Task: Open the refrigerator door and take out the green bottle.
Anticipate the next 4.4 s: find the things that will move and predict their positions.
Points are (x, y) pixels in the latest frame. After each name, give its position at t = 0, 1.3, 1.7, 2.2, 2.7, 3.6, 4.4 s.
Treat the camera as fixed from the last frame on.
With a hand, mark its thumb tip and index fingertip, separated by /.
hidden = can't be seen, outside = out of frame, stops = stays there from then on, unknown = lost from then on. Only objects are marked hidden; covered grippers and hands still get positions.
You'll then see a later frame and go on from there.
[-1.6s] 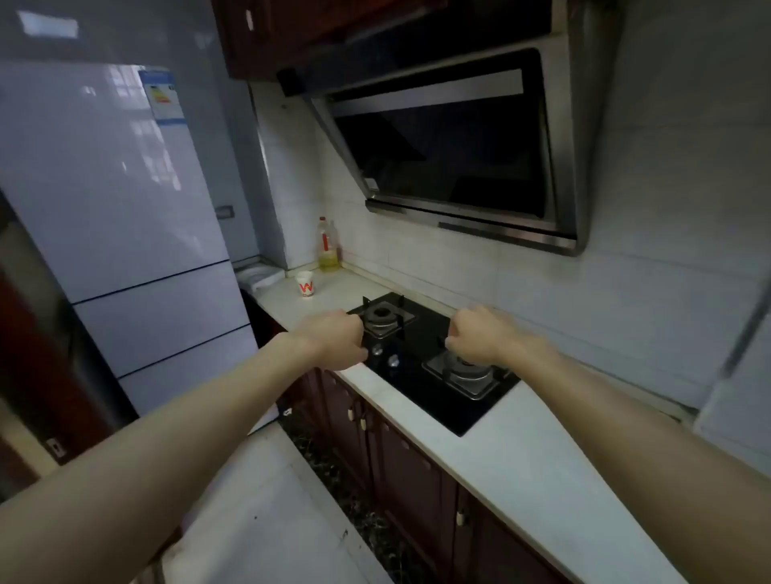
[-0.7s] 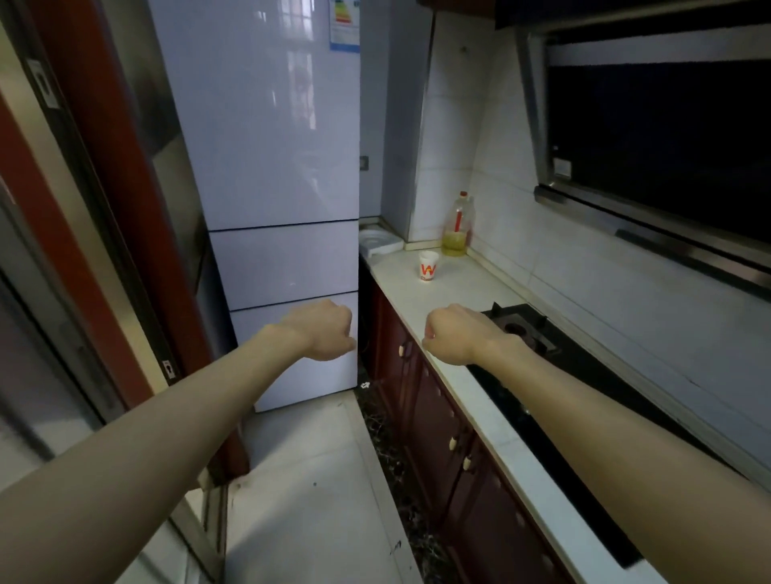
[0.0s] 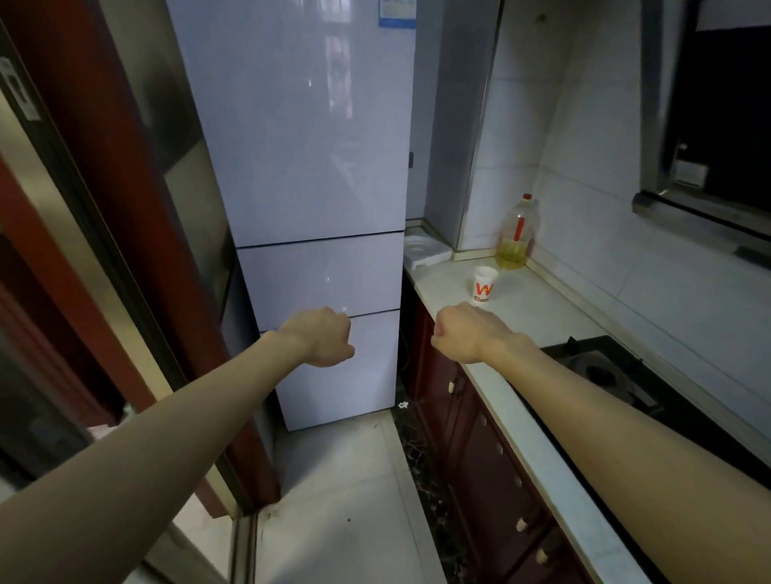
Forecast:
white upper refrigerator door: (307, 114) (307, 114) (307, 114) (307, 114) (281, 120) (284, 113) (313, 113)
left hand: (348, 343)/(332, 344) (257, 266)/(245, 270) (247, 252)/(237, 256) (242, 234)/(235, 240) (244, 223)/(238, 223) (225, 216)/(226, 217) (238, 243)/(257, 249)
right hand: (437, 334)/(443, 338) (314, 250)/(323, 254) (298, 233)/(303, 238) (265, 198)/(274, 198) (226, 194)/(227, 197) (230, 195)/(222, 185) (258, 225)/(254, 220)

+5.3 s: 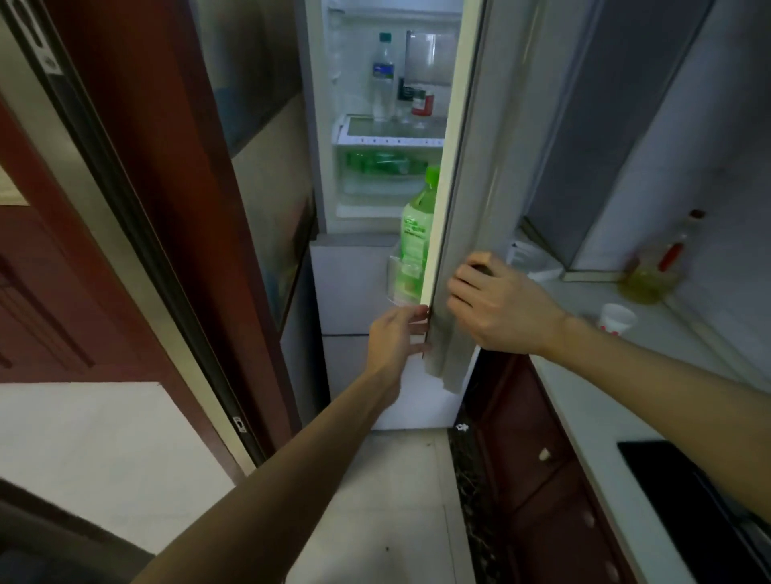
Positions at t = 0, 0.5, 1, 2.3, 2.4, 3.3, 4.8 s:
white upper refrigerator door: (488, 175) (607, 175) (668, 162) (708, 153) (721, 150) (733, 116) (558, 116)
large green tea bottle: (418, 241) (418, 241) (418, 241) (599, 272) (601, 272) (596, 218) (398, 283)
green bottle cap: (432, 176) (432, 176) (432, 176) (624, 207) (625, 208) (587, 129) (387, 191)
left hand: (418, 310)/(430, 313) (497, 324)/(507, 330) (499, 302)/(509, 305) (609, 301)/(572, 248) (616, 300)/(572, 255) (613, 225)/(557, 194) (429, 276)/(369, 243)
right hand: (459, 287)/(469, 301) (551, 311)/(553, 318) (553, 329)/(551, 324) (603, 328)/(586, 324) (607, 326)/(588, 324) (598, 328)/(576, 325) (494, 264)/(483, 259)

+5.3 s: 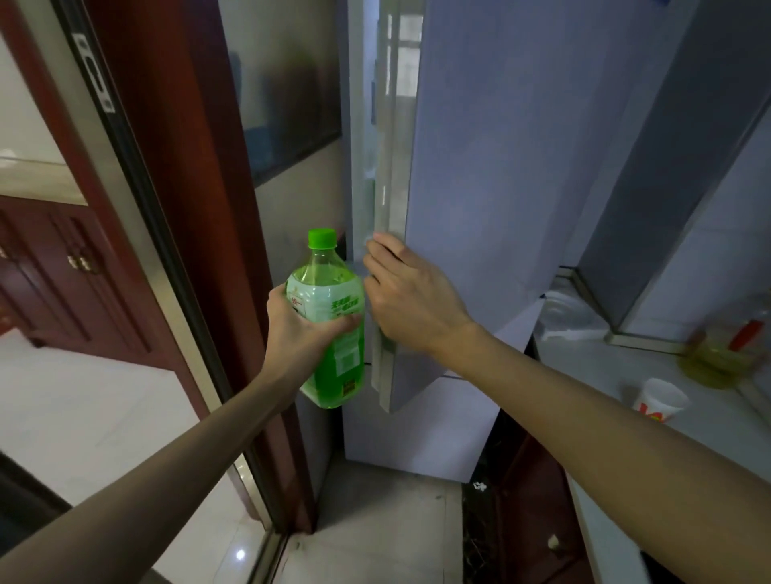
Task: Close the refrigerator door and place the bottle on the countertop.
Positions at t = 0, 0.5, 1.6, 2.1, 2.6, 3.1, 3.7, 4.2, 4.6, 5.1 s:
white upper refrigerator door: (494, 169) (459, 154) (438, 146) (443, 144) (453, 150) (544, 249) stops
large green tea bottle: (328, 325) (293, 290) (343, 244) (340, 231) (350, 233) (418, 251) (550, 281) (611, 320) (617, 335) (623, 341)
green bottle cap: (322, 238) (285, 220) (332, 191) (333, 183) (347, 186) (428, 207) (575, 234) (643, 280) (651, 306) (657, 317)
left hand: (358, 320)/(313, 284) (319, 284)/(278, 260) (359, 243)/(336, 223) (360, 224)/(327, 214) (366, 234)/(347, 216) (434, 260)/(422, 236) (574, 287)/(554, 270) (632, 331)/(617, 303) (632, 344)/(618, 317) (640, 345)/(624, 328)
right hand: (378, 279)/(383, 276) (328, 238)/(336, 236) (370, 200)/(345, 179) (370, 181)/(354, 169) (376, 193)/(362, 179) (474, 246)/(470, 237) (613, 309)/(623, 294) (689, 363)/(711, 354) (660, 381)/(700, 383) (632, 387)/(693, 392)

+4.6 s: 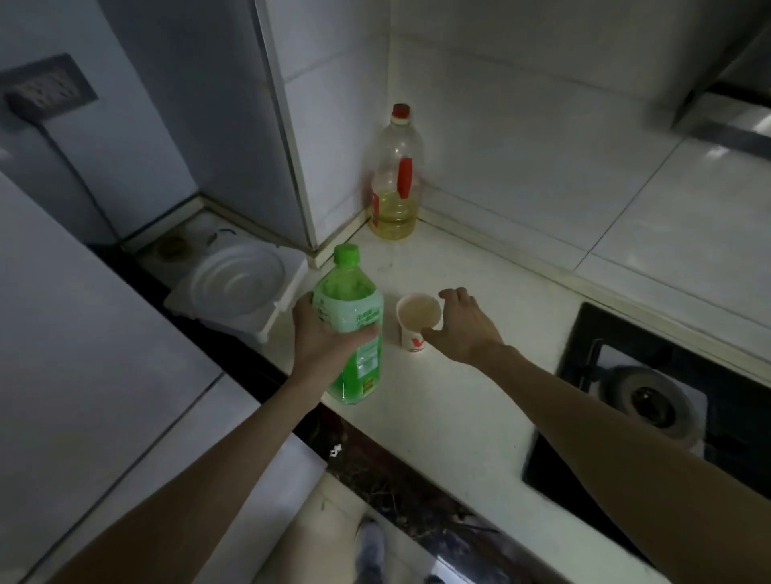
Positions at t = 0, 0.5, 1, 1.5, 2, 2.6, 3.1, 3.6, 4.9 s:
large green tea bottle: (351, 328) (356, 317) (376, 300) (513, 326) outside outside outside outside hidden
green bottle cap: (347, 254) (358, 254) (383, 235) (549, 254) outside outside hidden hidden hidden
white paper cup with red logo: (417, 321) (412, 317) (432, 304) (580, 349) outside outside outside hidden hidden
left hand: (376, 330)/(326, 296) (381, 317)/(338, 289) (401, 304)/(360, 271) (551, 342)/(502, 285) outside outside outside unknown
right hand: (422, 331)/(443, 293) (395, 339)/(432, 290) (414, 312)/(450, 274) (558, 347)/(623, 318) outside outside unknown

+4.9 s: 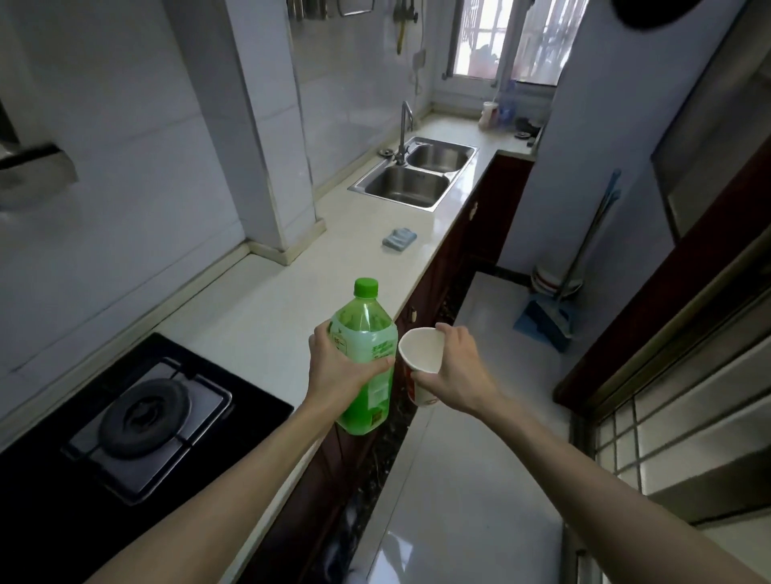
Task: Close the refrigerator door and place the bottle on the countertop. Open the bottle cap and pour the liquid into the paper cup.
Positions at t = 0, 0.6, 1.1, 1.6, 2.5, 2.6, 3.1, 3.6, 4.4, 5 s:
large green tea bottle: (364, 360) (354, 289) (356, 262) (322, 253) (326, 234) (330, 230) (342, 229) (344, 226) (346, 209) (344, 189)
green bottle cap: (365, 288) (351, 234) (339, 214) (302, 212) (302, 201) (305, 199) (314, 199) (318, 195) (336, 165) (334, 143)
white paper cup with red logo: (423, 364) (399, 287) (403, 250) (357, 242) (359, 236) (361, 235) (368, 237) (364, 237) (368, 229) (368, 229)
left hand: (396, 361)/(345, 322) (376, 285)/(333, 263) (379, 250)/(334, 247) (342, 242)/(298, 241) (339, 229)/(311, 224) (342, 227)/(313, 222) (354, 222)/(317, 223) (358, 218)/(319, 219) (363, 205)/(324, 198) (361, 186)/(329, 183)
right hand: (412, 369)/(439, 321) (387, 288)/(408, 256) (393, 253)/(400, 226) (348, 247)/(351, 222) (358, 250)/(350, 224) (361, 249)/(352, 223) (370, 250)/(357, 226) (366, 253)/(355, 225) (324, 162)/(349, 165) (324, 139)/(345, 144)

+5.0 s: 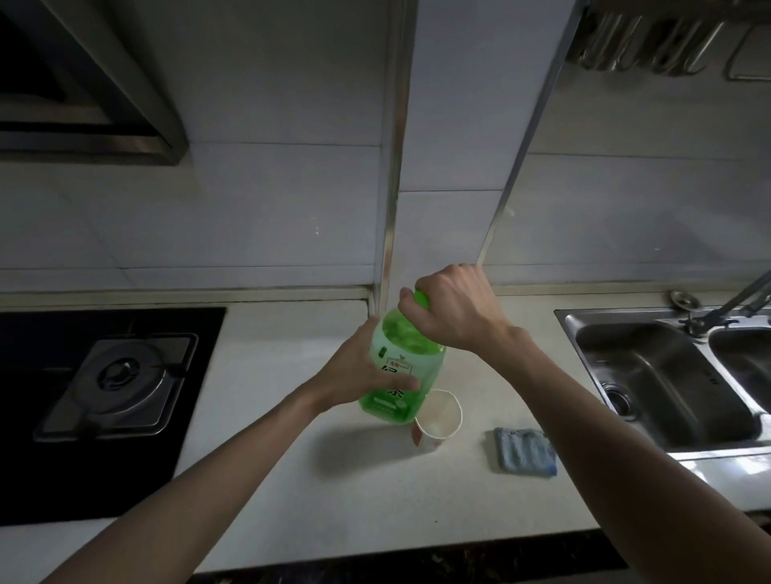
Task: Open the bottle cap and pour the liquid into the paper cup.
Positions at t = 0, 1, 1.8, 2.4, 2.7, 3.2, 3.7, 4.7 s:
large green tea bottle: (404, 361) (410, 367) (409, 368) (408, 359) (395, 356) (382, 359) (369, 367) (386, 387)
green bottle cap: (422, 297) hidden hidden hidden (444, 280) (425, 289) (415, 303) (445, 334)
left hand: (423, 385)/(404, 331) (438, 379)/(411, 333) (447, 373)/(414, 327) (449, 366)/(419, 321) (433, 361)/(396, 311) (417, 365)/(382, 316) (404, 377)/(374, 332) (422, 398)/(394, 350)
right hand: (405, 283)/(444, 310) (453, 276)/(488, 311) (448, 264)/(474, 294) (435, 261)/(469, 293) (415, 269)/(458, 296) (419, 292)/(412, 274) (412, 307)/(411, 298) (424, 323)/(430, 322)

